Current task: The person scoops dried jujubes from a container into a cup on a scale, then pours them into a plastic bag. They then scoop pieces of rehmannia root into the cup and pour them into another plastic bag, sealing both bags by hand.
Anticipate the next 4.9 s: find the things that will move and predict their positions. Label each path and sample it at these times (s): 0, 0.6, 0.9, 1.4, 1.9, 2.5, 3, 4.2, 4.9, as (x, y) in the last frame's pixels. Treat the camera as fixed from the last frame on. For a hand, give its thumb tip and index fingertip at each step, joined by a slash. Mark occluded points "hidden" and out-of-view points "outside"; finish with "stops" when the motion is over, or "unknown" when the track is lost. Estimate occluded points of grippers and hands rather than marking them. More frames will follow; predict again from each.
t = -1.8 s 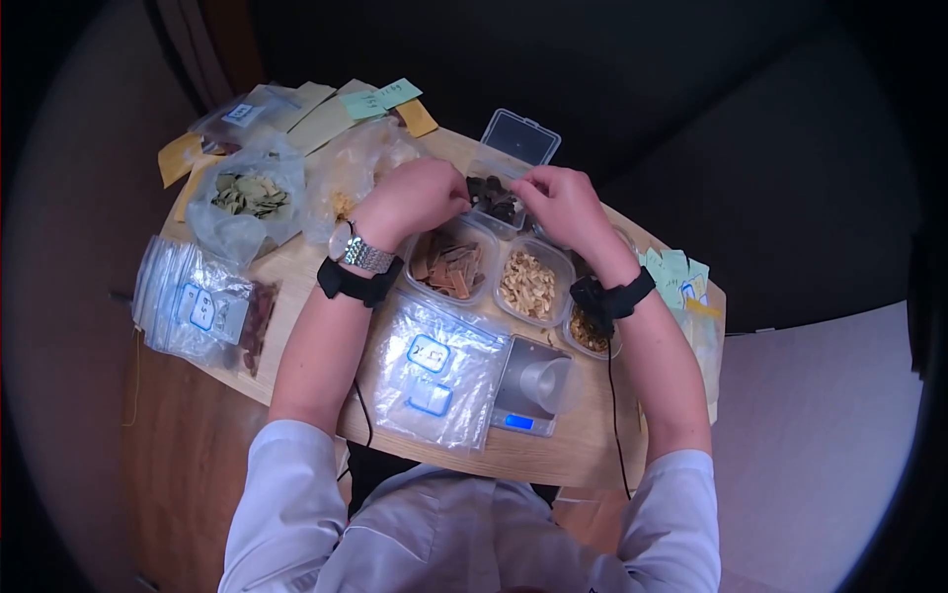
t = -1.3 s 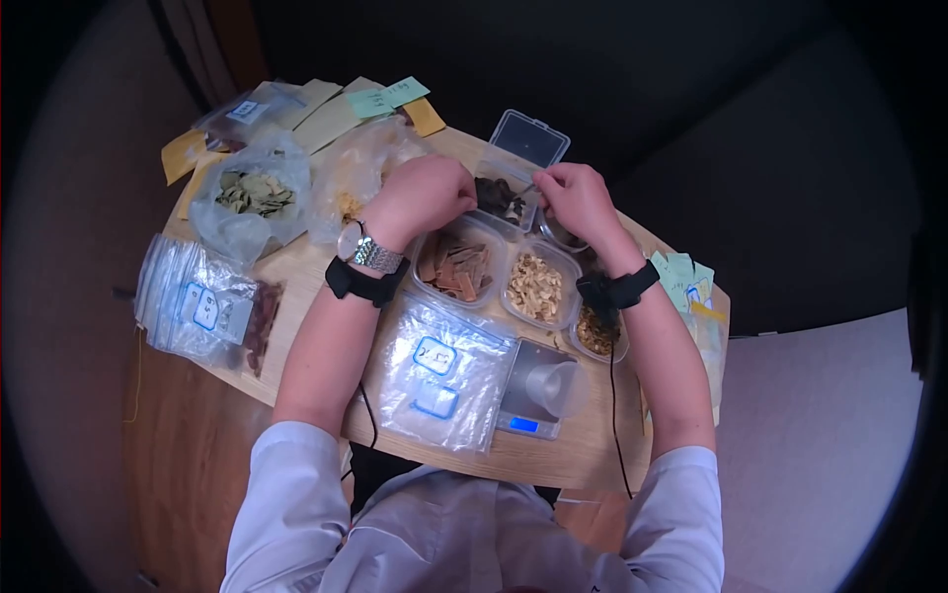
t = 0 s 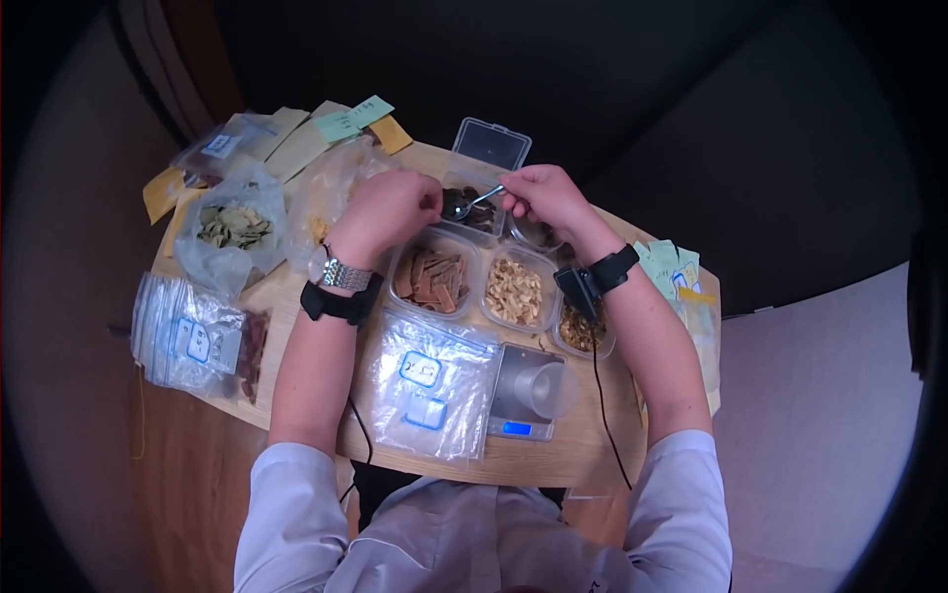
metal spoon: (480, 199) (546, 205) (603, 292) (623, 361) (607, 367) (529, 196) (501, 197) (489, 193) (480, 201)
spoonful of dark rehmannia root pieces: hidden (515, 209) (572, 299) (587, 368) (539, 386) stops
right hand: (502, 177)/(502, 194) (578, 186)/(574, 204) (638, 272)/(628, 292) (659, 340)/(649, 356) (645, 370)/(643, 365) (549, 180)/(553, 181) (511, 183)/(514, 194) (501, 176)/(504, 190) (491, 185)/(491, 200)

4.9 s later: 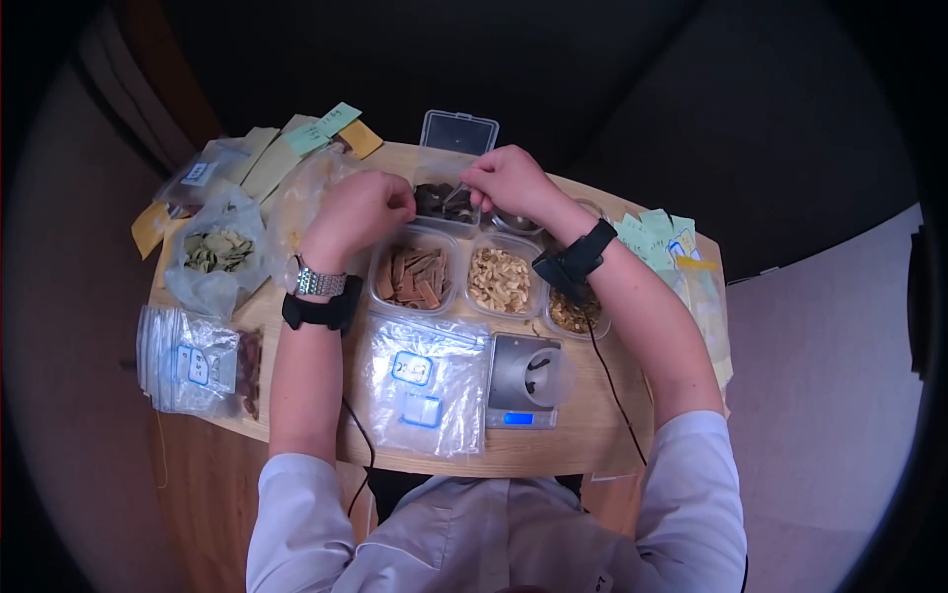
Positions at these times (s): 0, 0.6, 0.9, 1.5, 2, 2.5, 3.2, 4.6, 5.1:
metal spoon: (453, 193) (456, 191) (460, 186) (564, 242) (597, 304) (493, 180) (456, 199) (477, 181) (605, 328)
right hand: (462, 174)/(464, 190) (471, 172)/(470, 188) (480, 165)/(478, 183) (597, 220)/(590, 240) (639, 297)/(634, 302) (511, 161)/(517, 161) (463, 183)/(468, 197) (505, 164)/(502, 182) (641, 308)/(633, 318)

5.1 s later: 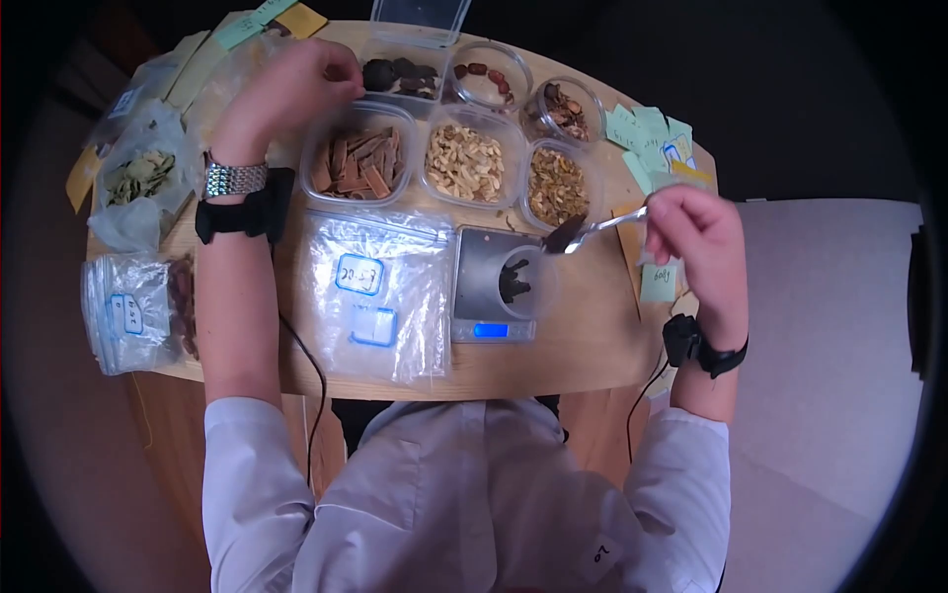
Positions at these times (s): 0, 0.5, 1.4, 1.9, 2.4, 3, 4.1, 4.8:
metal spoon: (603, 225) (538, 109) (429, 73) (408, 77) (422, 51) (414, 54) (596, 185) (473, 56)
right hand: (650, 205)/(638, 217) (597, 93)/(591, 97) (438, 53)/(451, 71) (434, 46)/(436, 67) (435, 31)/(441, 50) (422, 37)/(422, 54) (638, 164)/(628, 184) (514, 25)/(522, 40)

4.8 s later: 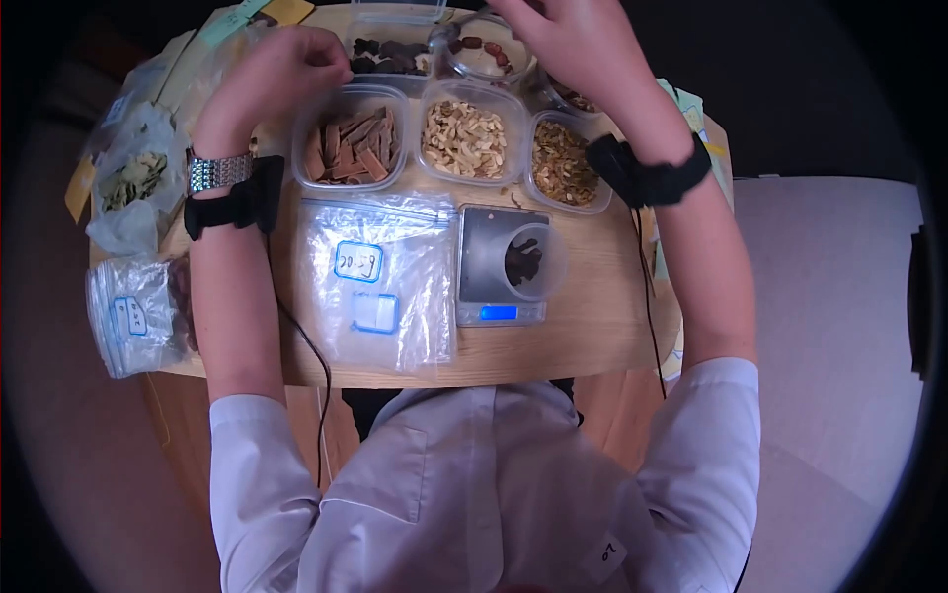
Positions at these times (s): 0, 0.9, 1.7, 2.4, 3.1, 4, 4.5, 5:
metal spoon: (462, 27) (415, 52) (417, 43) (415, 37) (598, 183) (417, 25) (411, 20) (413, 36)
right hand: outside/(514, 7) (437, 20)/(450, 41) (434, 17)/(443, 33) (445, 9)/(445, 30) (657, 167)/(649, 178) (430, 7)/(449, 11) (420, 17)/(439, 18) (424, 19)/(431, 31)

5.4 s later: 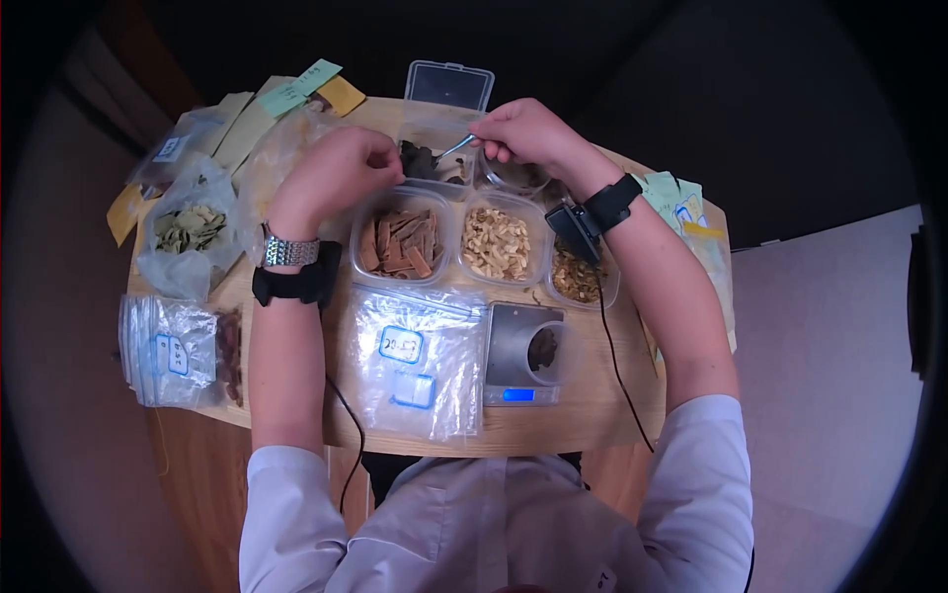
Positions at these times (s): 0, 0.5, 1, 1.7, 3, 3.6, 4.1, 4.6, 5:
metal spoon: (453, 147) (483, 136) (627, 296) (565, 228) (560, 212) (604, 243) (606, 238) (608, 251) (597, 258)
spoonful of dark rehmannia root pieces: (421, 162) (448, 148) (591, 315) (558, 346) hidden hidden hidden hidden hidden
left hand: (392, 176)/(388, 176) (393, 174)/(391, 174) (395, 173)/(390, 173) (393, 172)/(390, 174) (391, 173)/(390, 173) (394, 174)/(388, 171) (397, 159)/(391, 154) (485, 258)/(484, 240) (369, 365)/(325, 328)
right hand: (471, 129)/(473, 145) (510, 118)/(507, 136) (663, 272)/(651, 284) (635, 213)/(621, 215) (611, 199)/(606, 205) (645, 239)/(636, 245) (641, 240)/(629, 245) (644, 240)/(629, 250) (632, 238)/(624, 251)

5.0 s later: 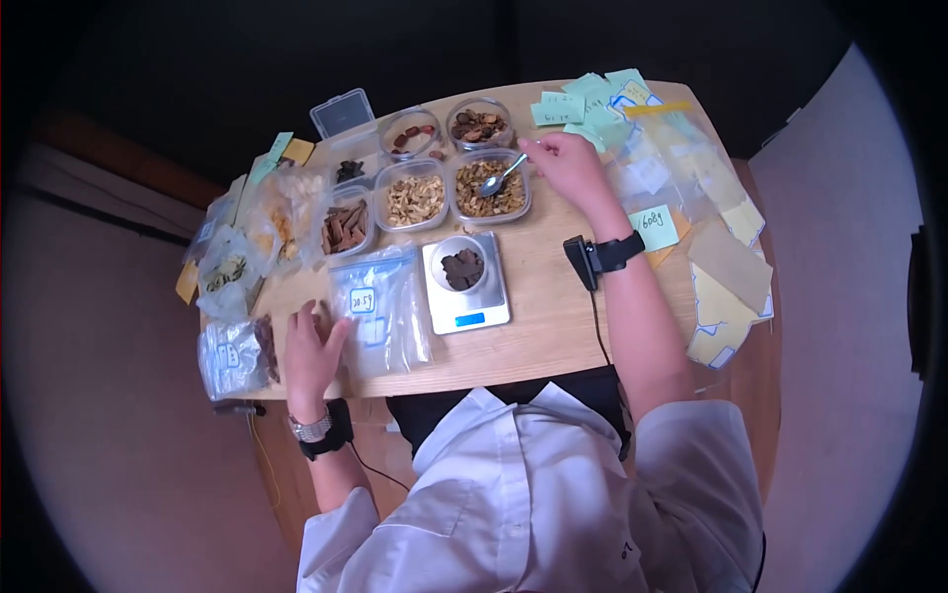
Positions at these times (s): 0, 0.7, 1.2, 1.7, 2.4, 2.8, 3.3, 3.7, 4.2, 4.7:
clear zip bag labelled 20.5g: (378, 310) (374, 310) (311, 391) (395, 487) (393, 450) (398, 429) (390, 441) (394, 451) stops
left hand: (345, 323)/(313, 305) (325, 326)/(319, 311) (284, 415)/(284, 408) (378, 500)/(367, 490) (346, 444)/(328, 434) (420, 447)/(422, 449) (405, 456)/(418, 457) (387, 472)/(406, 466) (424, 465)/(420, 474) (378, 462)/(361, 440)
right hand: (523, 142)/(537, 159) (545, 120)/(550, 136) (552, 103)/(541, 111) (403, 459)/(392, 443) (423, 451)/(427, 442) (426, 459)/(429, 447) (414, 460)/(425, 460) (416, 452)/(423, 458) (414, 474)/(404, 449) (419, 427)/(393, 423)

